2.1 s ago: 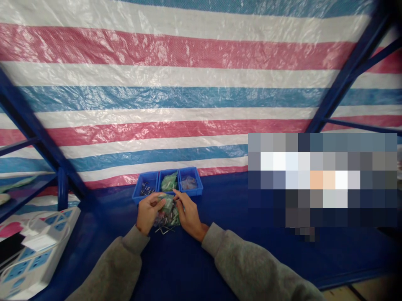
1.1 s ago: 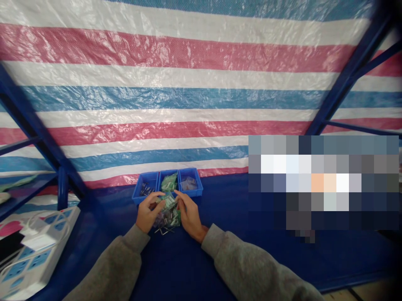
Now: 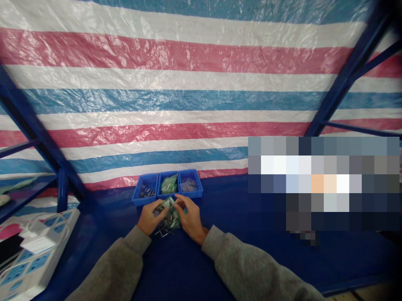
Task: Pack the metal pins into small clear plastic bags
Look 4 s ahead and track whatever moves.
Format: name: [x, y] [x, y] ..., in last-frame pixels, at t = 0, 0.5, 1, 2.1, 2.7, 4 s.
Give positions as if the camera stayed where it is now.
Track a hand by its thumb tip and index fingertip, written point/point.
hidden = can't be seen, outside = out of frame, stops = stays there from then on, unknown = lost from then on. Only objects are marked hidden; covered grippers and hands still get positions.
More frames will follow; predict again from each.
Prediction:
small green plastic bag: [168, 203] [167, 203] [168, 206] [168, 204] [167, 204] [168, 187]
left hand: [169, 209]/[169, 207] [165, 206]/[165, 205] [166, 204]/[167, 205] [165, 205]/[166, 207] [163, 201]/[164, 202] [168, 191]/[171, 190]
right hand: [177, 205]/[175, 197] [177, 206]/[170, 204] stops

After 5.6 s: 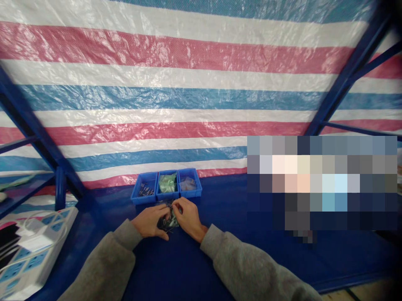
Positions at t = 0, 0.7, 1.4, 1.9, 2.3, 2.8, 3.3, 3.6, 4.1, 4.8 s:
left hand: [170, 238]/[167, 221] [166, 237]/[166, 218] [167, 233]/[172, 209] [167, 227]/[172, 207] [167, 226]/[172, 207] [164, 233]/[169, 205] [158, 230]/[152, 222] [159, 225]/[152, 223] [159, 224]/[158, 215] [160, 222]/[158, 221]
right hand: [176, 206]/[173, 209] [171, 216]/[172, 214] [173, 236]/[173, 207] [172, 228]/[173, 206] stops

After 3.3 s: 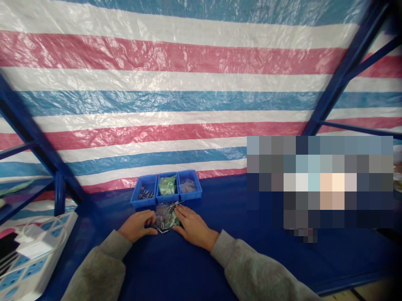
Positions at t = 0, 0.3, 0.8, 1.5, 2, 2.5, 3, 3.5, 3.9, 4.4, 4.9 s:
left hand: [158, 233]/[152, 225] [160, 228]/[153, 226] [160, 228]/[158, 218] [160, 225]/[159, 224] [160, 226]/[156, 226] [161, 214]/[162, 216] [168, 201]/[169, 203] [166, 206]/[168, 205] [164, 206]/[166, 208] stops

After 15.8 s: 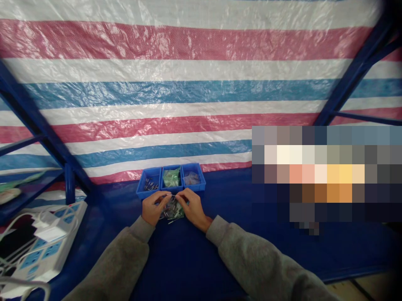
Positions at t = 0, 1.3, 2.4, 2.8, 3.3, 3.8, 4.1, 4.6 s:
small bunch of metal pins: [172, 196] [165, 196] [172, 194] [164, 194] [167, 194] [168, 196] [173, 194] [173, 194]

